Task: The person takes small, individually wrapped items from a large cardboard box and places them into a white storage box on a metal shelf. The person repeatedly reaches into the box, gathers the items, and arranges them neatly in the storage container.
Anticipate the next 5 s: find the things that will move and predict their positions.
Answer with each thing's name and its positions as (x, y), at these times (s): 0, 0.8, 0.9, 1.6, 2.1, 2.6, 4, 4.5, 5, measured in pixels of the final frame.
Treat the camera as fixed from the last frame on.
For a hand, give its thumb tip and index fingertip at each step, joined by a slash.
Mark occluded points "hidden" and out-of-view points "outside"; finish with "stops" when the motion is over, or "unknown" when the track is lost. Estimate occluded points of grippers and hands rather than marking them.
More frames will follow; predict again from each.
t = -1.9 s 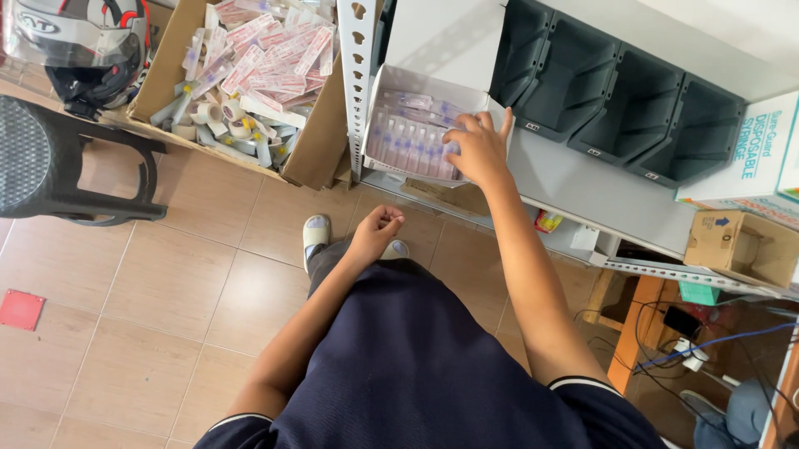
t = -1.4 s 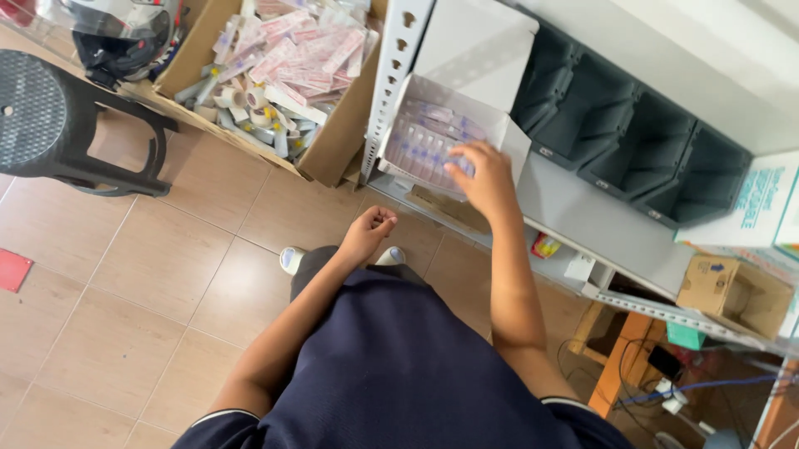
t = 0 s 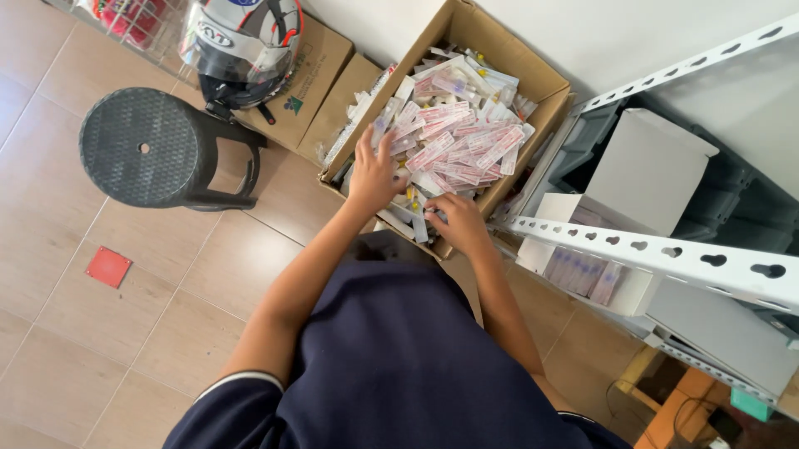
bunch of wrapped needle packets: (381, 125) (410, 93) (411, 100) (393, 132) (402, 138) (389, 136) (413, 150) (395, 141) (414, 159)
clear wrapped purple needle packet: hidden hidden hidden hidden hidden hidden hidden (453, 156) (439, 165)
left hand: (405, 179)/(389, 132) (414, 128)/(410, 105) (410, 120)/(402, 105) (402, 131)/(411, 116) (401, 143)/(424, 128) (402, 138)/(411, 120) (425, 148)/(430, 140) (406, 137)/(411, 132) (431, 175)/(431, 156)
right hand: (427, 216)/(428, 208) (421, 187)/(423, 183) (423, 182)/(425, 178) (442, 155)/(451, 141) (446, 170)/(455, 147) (477, 148)/(485, 148) (456, 140)/(460, 133) (454, 172)/(463, 157) (446, 180)/(450, 166)

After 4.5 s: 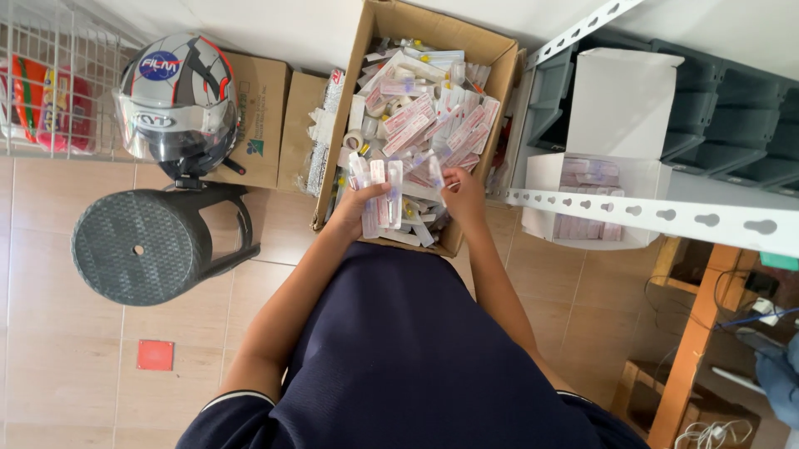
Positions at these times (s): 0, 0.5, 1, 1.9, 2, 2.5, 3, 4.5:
bunch of wrapped needle packets: (377, 192) (401, 200) (499, 241) (617, 304) (624, 300) (643, 294) (652, 291) (606, 293)
clear wrapped purple needle packet: (436, 173) (428, 198) (528, 242) (701, 229) (688, 215) hidden hidden hidden
white wrapped needle packet: hidden hidden hidden hidden hidden hidden (672, 284) (650, 230)
left hand: (387, 187)/(389, 174) (424, 211)/(416, 190) (508, 248)/(501, 221) (636, 307)/(620, 285) (642, 305)/(625, 281) (662, 296)/(639, 273) (671, 287)/(652, 268) (627, 276)/(614, 273)
right hand: (443, 189)/(446, 171) (440, 211)/(440, 196) (528, 259)/(533, 247) (697, 238)/(710, 227) (689, 226)/(700, 216) (683, 221)/(687, 215) (675, 294)/(680, 273) (648, 247)/(652, 228)

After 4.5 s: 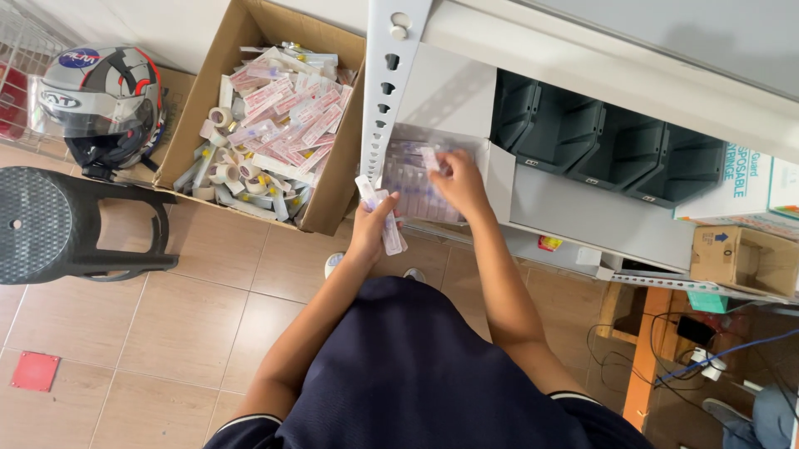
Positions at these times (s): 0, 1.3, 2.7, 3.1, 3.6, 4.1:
bunch of wrapped needle packets: (381, 215) (401, 206) (430, 178) (423, 179) (417, 175) (423, 182)
red-printed wrapped needle packet: hidden hidden (448, 192) (468, 175) (446, 173) (449, 184)
left hand: (395, 195)/(391, 196) (410, 197)/(412, 192) (447, 175)/(440, 164) (437, 171)/(436, 170) (433, 179)/(423, 159) (430, 177)/(426, 173)
right hand: (429, 175)/(435, 159) (428, 184)/(428, 177) (451, 194)/(457, 178) (471, 177)/(477, 176) (450, 171)/(454, 168) (448, 197)/(461, 188)

